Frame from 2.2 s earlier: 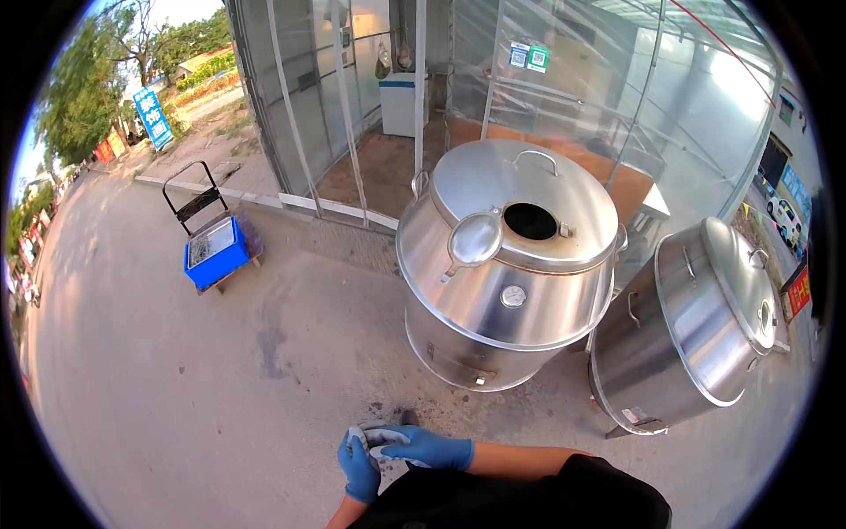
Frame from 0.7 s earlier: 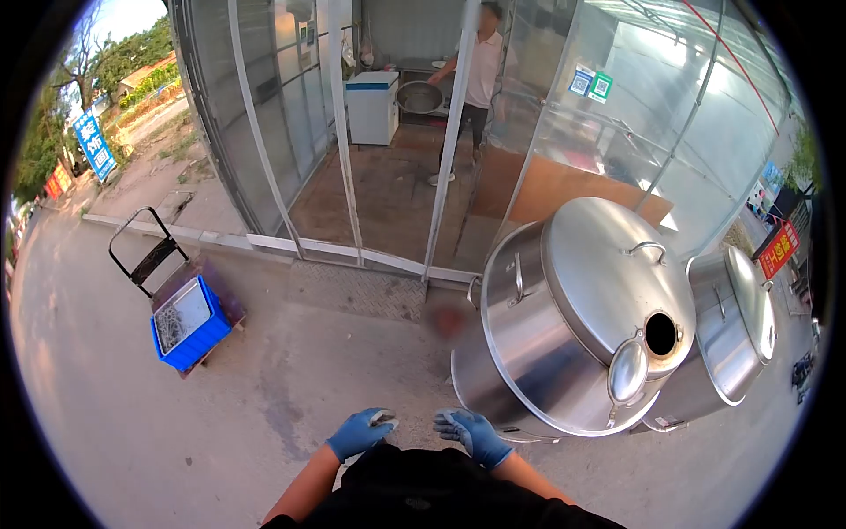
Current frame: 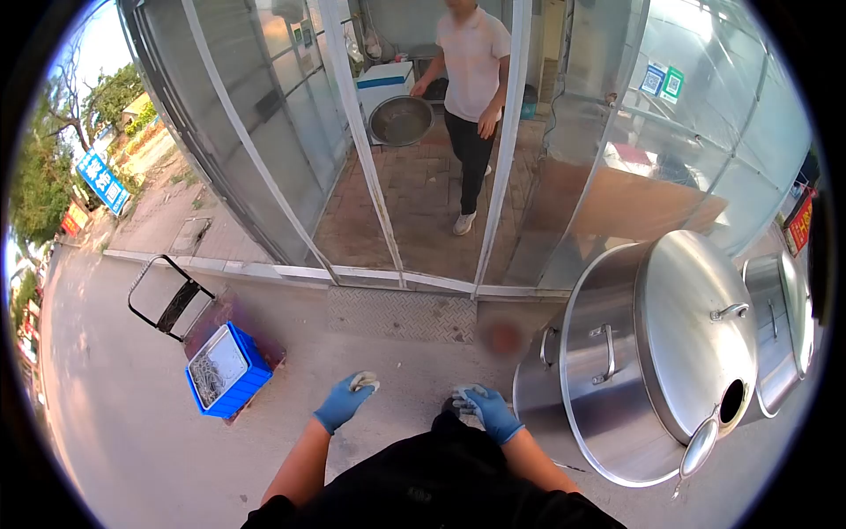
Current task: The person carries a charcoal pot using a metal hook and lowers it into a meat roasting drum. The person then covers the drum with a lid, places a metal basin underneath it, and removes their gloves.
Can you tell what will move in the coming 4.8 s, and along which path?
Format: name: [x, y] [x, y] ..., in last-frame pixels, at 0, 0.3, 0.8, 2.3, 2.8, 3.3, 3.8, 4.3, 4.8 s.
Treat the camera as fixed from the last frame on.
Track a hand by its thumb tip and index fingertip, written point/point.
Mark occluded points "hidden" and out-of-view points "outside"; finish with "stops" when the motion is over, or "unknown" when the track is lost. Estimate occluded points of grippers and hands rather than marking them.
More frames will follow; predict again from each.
metal basin: [400, 120] [400, 120] [400, 120] [384, 280] [422, 497] outside [508, 496] [539, 463] [551, 452]
mesh door curtain panel: [297, 152] [297, 152] [305, 155] [302, 186] [271, 234] [353, 185] stops
left hand: [372, 389]/[373, 378] [351, 263]/[343, 249] [352, 164]/[354, 158] [333, 285]/[338, 286] [349, 343]/[356, 342] [404, 400]/[408, 400] [451, 444]/[450, 444] [473, 427]/[467, 434] [473, 424]/[468, 429]
right hand: [464, 392]/[456, 391] [479, 335]/[475, 332] [443, 329]/[440, 331] [419, 369]/[417, 364] [412, 495]/[411, 493] [414, 522]/[413, 518] [472, 486]/[472, 484] [512, 462]/[508, 463] [528, 449]/[526, 446]

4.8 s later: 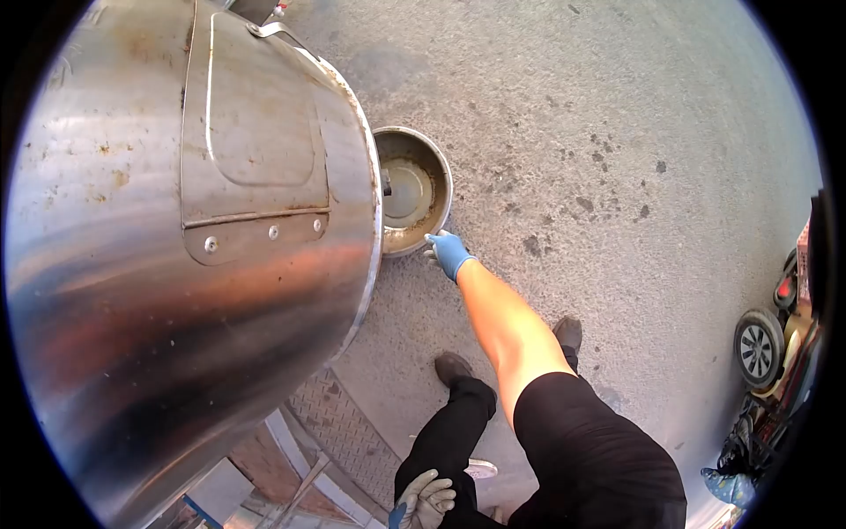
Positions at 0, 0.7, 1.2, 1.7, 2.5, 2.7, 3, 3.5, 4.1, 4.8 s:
left hand: [409, 496]/[430, 472] outside/[447, 516] outside outside outside outside outside unknown
right hand: [428, 232]/[426, 234] [670, 398]/[662, 398] [753, 415]/[743, 406] [785, 370]/[775, 373] unknown

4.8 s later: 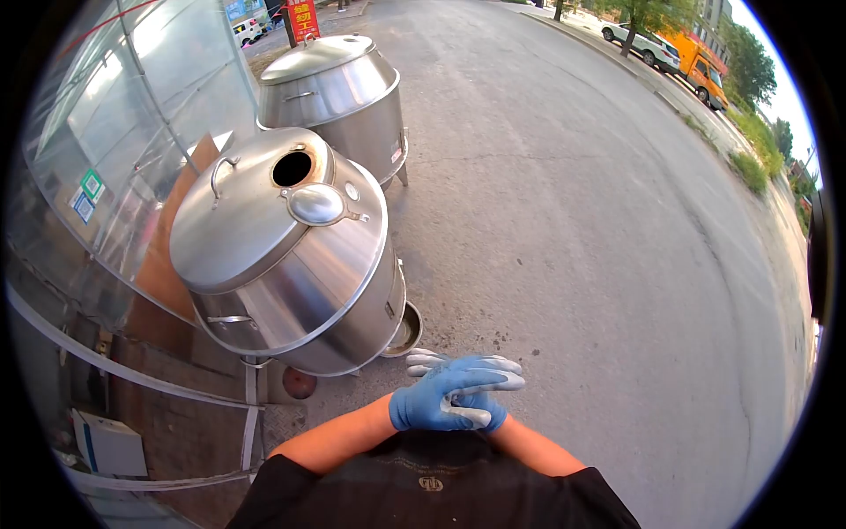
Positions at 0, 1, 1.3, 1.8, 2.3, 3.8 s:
left hand: [488, 428]/[518, 382] [353, 412]/[354, 412] [354, 437]/[355, 438] [380, 415]/[384, 414] [397, 401]/[396, 407] [485, 412]/[485, 413]
right hand: [430, 385]/[421, 360] [530, 455]/[529, 455] [522, 458]/[518, 461] [554, 407]/[548, 410] [545, 414]/[544, 416] [527, 274]/[526, 282]

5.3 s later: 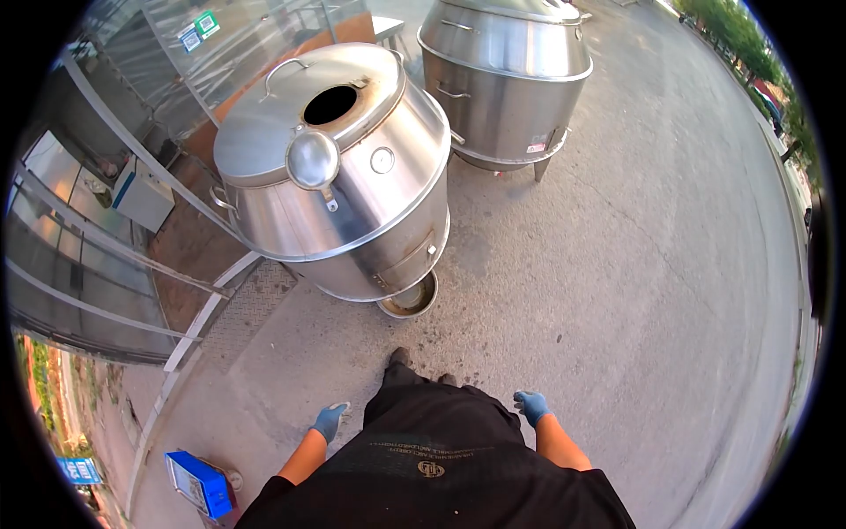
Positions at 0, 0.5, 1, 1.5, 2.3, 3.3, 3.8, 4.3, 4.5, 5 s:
left hand: [344, 403]/[351, 405] [345, 403]/[351, 404] [345, 404]/[352, 405] [348, 404]/[355, 405] [342, 416]/[349, 416] [315, 410]/[322, 410] [309, 410]/[316, 410] [311, 409]/[317, 409] [310, 413]/[316, 415] [307, 422]/[315, 424]
right hand: [517, 391]/[513, 394] [517, 391]/[513, 393] [515, 392]/[510, 396] [514, 392]/[510, 395] [508, 397]/[506, 399] [469, 377]/[469, 378] [465, 374]/[465, 375] [467, 381]/[466, 382] [466, 386]/[467, 387] [462, 374]/[462, 377]

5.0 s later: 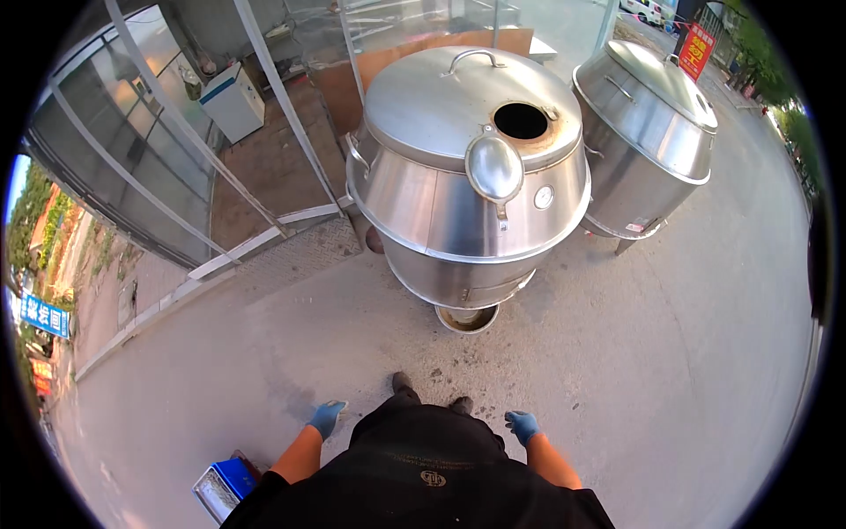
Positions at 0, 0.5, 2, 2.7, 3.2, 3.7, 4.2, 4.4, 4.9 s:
left hand: [342, 401]/[348, 405] [345, 409]/[351, 411] [322, 287]/[328, 300] [266, 277]/[266, 292] [276, 205]/[272, 216] [268, 146]/[279, 147] [255, 173]/[264, 171] [252, 172]/[262, 168] [223, 141]/[234, 142]
right hand: [507, 411]/[504, 412] [507, 396]/[504, 397] [322, 305]/[316, 305] [259, 276]/[254, 288] unknown

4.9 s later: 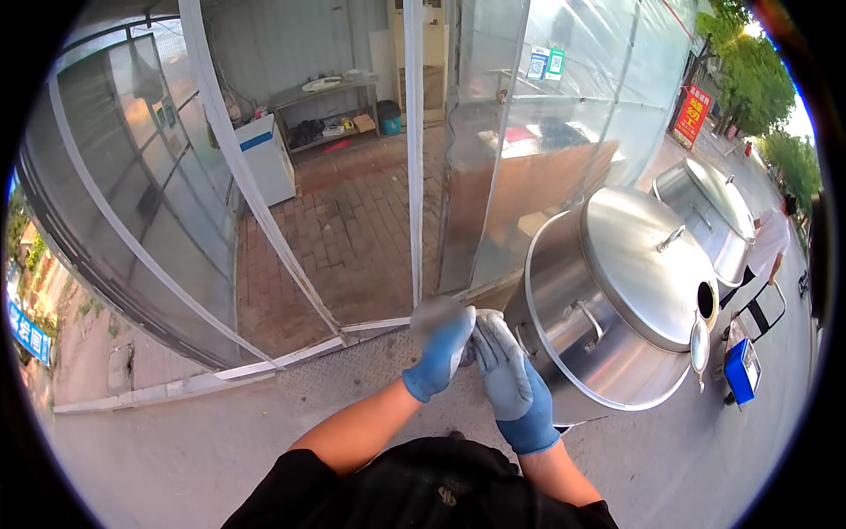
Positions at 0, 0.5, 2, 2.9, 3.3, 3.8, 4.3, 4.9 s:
mesh door curtain panel: [178, 225] [178, 225] [178, 225] [183, 221] [171, 184] [173, 228] [212, 207] hidden
mesh door curtain panel: [324, 179] [324, 179] [324, 179] [324, 179] [329, 129] [396, 168] [311, 155] hidden
blue and grey work glove: hidden hidden [346, 502] [266, 274] [243, 219] [204, 229] [225, 177] [255, 185]
left hand: [480, 318]/[497, 320] [493, 323]/[482, 332] [330, 489]/[330, 491] [262, 261]/[262, 254] [232, 203]/[230, 192] [189, 222]/[179, 217] [211, 172]/[211, 168] [246, 177]/[248, 177]
right hand: [520, 353]/[496, 324] [501, 364]/[482, 351] [578, 443]/[611, 336] [247, 230]/[248, 197] [246, 186]/[254, 162] [316, 138]/[339, 125] [294, 97]/[300, 90] [333, 78]/[335, 77]

